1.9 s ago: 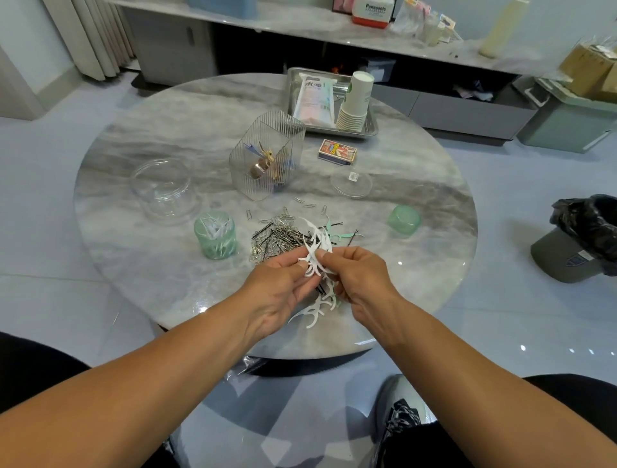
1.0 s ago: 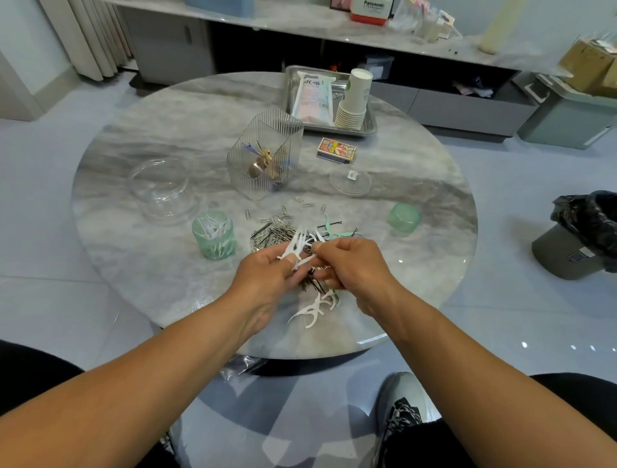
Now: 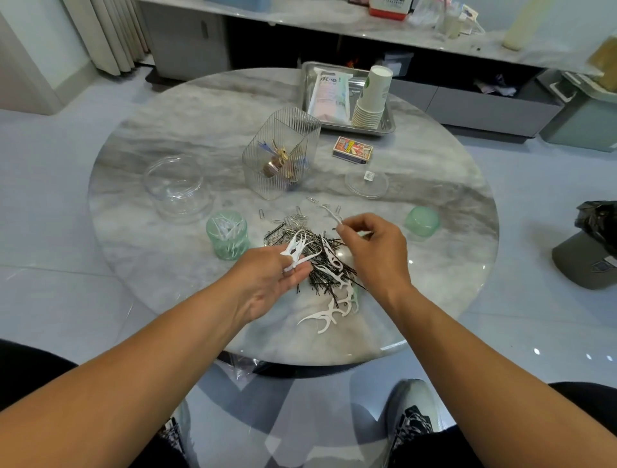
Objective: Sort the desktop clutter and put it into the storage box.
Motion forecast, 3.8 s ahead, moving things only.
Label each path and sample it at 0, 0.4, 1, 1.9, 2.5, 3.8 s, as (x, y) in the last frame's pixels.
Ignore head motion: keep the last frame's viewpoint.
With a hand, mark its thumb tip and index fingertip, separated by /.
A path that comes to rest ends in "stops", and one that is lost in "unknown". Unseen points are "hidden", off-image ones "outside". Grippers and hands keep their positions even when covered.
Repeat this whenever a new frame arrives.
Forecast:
bunch of white floss picks: (298, 252) (305, 255) (284, 240) (301, 241) (289, 238) (294, 239)
left hand: (292, 264)/(298, 250) (301, 262)/(314, 253) (278, 247)/(287, 237) (297, 248)/(304, 235) (288, 242)/(292, 237) (294, 244)/(295, 237)
right hand: (340, 226)/(340, 229) (330, 250)/(324, 245) (335, 248)/(342, 243) (318, 239)/(325, 239) (356, 223)/(361, 236) (333, 259)/(331, 253)

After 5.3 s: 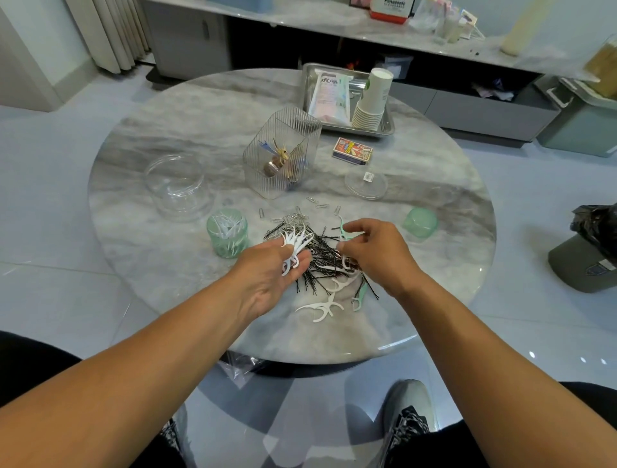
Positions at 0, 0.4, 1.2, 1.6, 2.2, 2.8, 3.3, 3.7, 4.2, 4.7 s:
bunch of white floss picks: (294, 247) (304, 254) (300, 252) (301, 259) (304, 253) (299, 260) (306, 282) (291, 255) (291, 254) (299, 252)
green floss pick: (358, 296) (358, 296) (358, 296) (358, 296) (358, 296) (331, 285) (308, 275) (291, 260) (291, 262) (301, 260)
left hand: (292, 254)/(288, 242) (302, 234)/(317, 242) (298, 253)/(299, 247) (290, 235)/(307, 251) (301, 244)/(309, 245) (295, 249)/(304, 251) (308, 242)/(326, 260) (284, 241)/(295, 247) (282, 242)/(295, 247) (286, 230)/(306, 240)
right hand: (338, 246)/(343, 233) (312, 244)/(323, 230) (344, 293)/(344, 286) (329, 252)/(331, 251) (351, 253)/(352, 246) (354, 290)/(357, 286) (311, 272)/(312, 267) (340, 280)/(341, 268) (349, 258)/(353, 265) (328, 248)/(335, 232)

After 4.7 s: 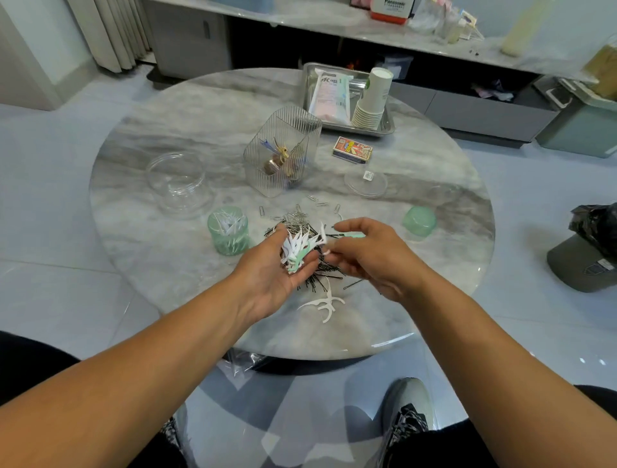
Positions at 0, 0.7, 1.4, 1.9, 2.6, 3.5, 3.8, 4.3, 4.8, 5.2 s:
green translucent container: (228, 233) (228, 233) (228, 233) (228, 233) (228, 233) (228, 233) (228, 233) (258, 223) (314, 284) (311, 274)
bunch of white floss picks: (299, 249) (312, 250) (328, 250) (333, 250) (336, 258) (332, 254) (340, 233) (338, 235) (326, 236) (315, 246)
green floss pick: (301, 257) hidden hidden hidden hidden (332, 250) (344, 234) (342, 237) (327, 243) (316, 259)
left hand: (286, 228)/(306, 238) (330, 247)/(341, 248) (334, 235)/(324, 245) (334, 229)/(323, 239) (343, 248)/(327, 246) (329, 216)/(320, 239) (276, 192)/(226, 166) (284, 230)/(253, 205) (331, 299)/(331, 251) (333, 288)/(322, 245)
right hand: (328, 245)/(335, 230) (309, 228)/(324, 247) (327, 230)/(340, 235) (328, 226)/(338, 235) (330, 232)/(324, 243) (329, 221)/(322, 233) (350, 210)/(345, 221) (346, 203)/(338, 217) (344, 192)/(342, 217) (317, 211)/(332, 228)

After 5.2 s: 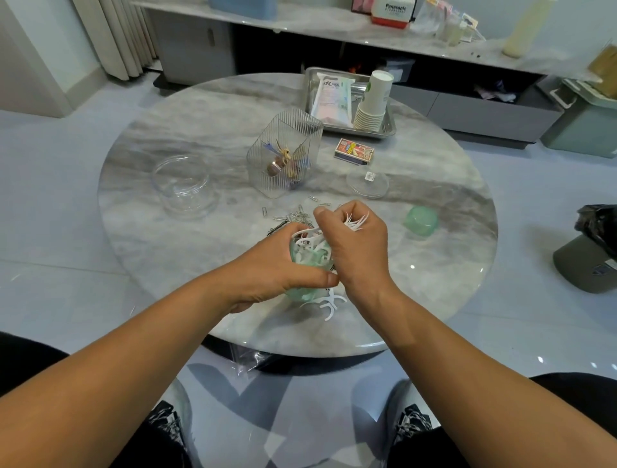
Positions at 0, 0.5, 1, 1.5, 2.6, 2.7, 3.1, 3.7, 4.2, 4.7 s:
green translucent container: (310, 267) (312, 255) (310, 264) (306, 255) (292, 237) (290, 235) (289, 235) (303, 245) (305, 248) (305, 250)
bunch of white floss picks: (316, 243) (321, 242) (317, 243) (306, 243) (292, 217) (290, 218) (289, 225) (300, 235) (305, 237) (306, 240)
left hand: (334, 285)/(324, 243) (332, 276)/(334, 220) (337, 280)/(332, 237) (332, 272)/(322, 227) (320, 239)/(298, 207) (317, 243)/(294, 200) (318, 246)/(290, 209) (329, 259)/(304, 223) (331, 264)/(308, 217) (329, 265)/(312, 223)
right hand: (318, 209)/(332, 225) (325, 219)/(337, 211) (310, 227)/(314, 196) (312, 207)/(293, 198) (322, 221)/(321, 218) (331, 208)/(330, 208) (324, 202)/(325, 208) (303, 212)/(309, 194) (311, 216)/(315, 218) (316, 220)/(322, 205)

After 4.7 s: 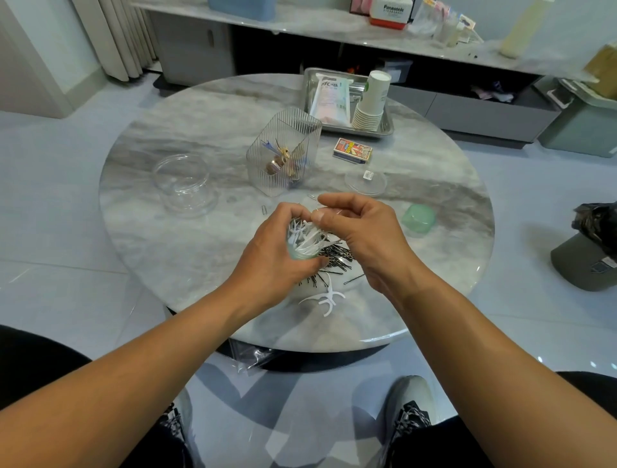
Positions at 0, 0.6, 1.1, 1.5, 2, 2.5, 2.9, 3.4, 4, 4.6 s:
green translucent container: (304, 245) (299, 241) (289, 234) (250, 227) (235, 241) stops
bunch of white floss picks: (305, 236) (300, 231) (287, 225) (249, 212) (242, 223) (236, 233) stops
pair of white floss picks: (326, 297) (326, 297) (326, 297) (326, 297) (320, 296) (331, 289) (329, 287) (329, 274) (340, 251) (312, 240)
left hand: (328, 261)/(311, 220) (326, 258)/(305, 218) (327, 250)/(286, 184) (280, 231)/(244, 193) (280, 230)/(230, 180) (321, 279)/(330, 248) (324, 276)/(318, 250) (324, 272)/(320, 262) (325, 261)/(320, 243) (305, 224)/(314, 227)
right hand: (314, 217)/(321, 202) (333, 191)/(342, 174) (300, 226)/(297, 216) (340, 223)/(337, 220) (320, 304)/(335, 282) (349, 277)/(352, 271) (329, 275)/(331, 278) (342, 286)/(343, 282) (350, 260)/(354, 271) (367, 234)/(359, 225)

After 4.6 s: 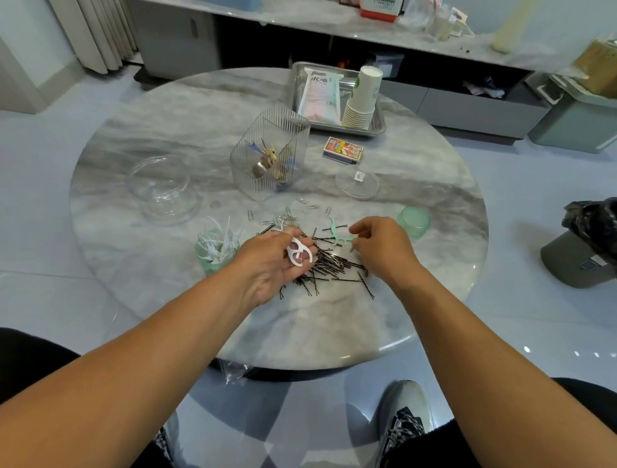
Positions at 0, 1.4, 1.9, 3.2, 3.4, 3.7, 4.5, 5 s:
green floss pick: (334, 229) (346, 241) (350, 242) (303, 251) (301, 247) (302, 247) stops
green floss pick: (345, 238) hidden hidden (323, 218) (316, 236) (302, 237) (307, 243) (318, 245)
left hand: (293, 232)/(303, 235) (291, 217)/(309, 241) (291, 215)/(305, 240) (297, 226)/(328, 247) (292, 210)/(329, 240) (313, 249)/(328, 238) (312, 257)/(332, 244) (309, 259)/(325, 248)
right hand: (358, 241)/(350, 230) (352, 244)/(356, 244) (373, 242)/(356, 238) (325, 227)/(319, 220) (321, 239)/(312, 235) (322, 240)/(301, 235) (316, 246)/(316, 238) (322, 226)/(324, 207)

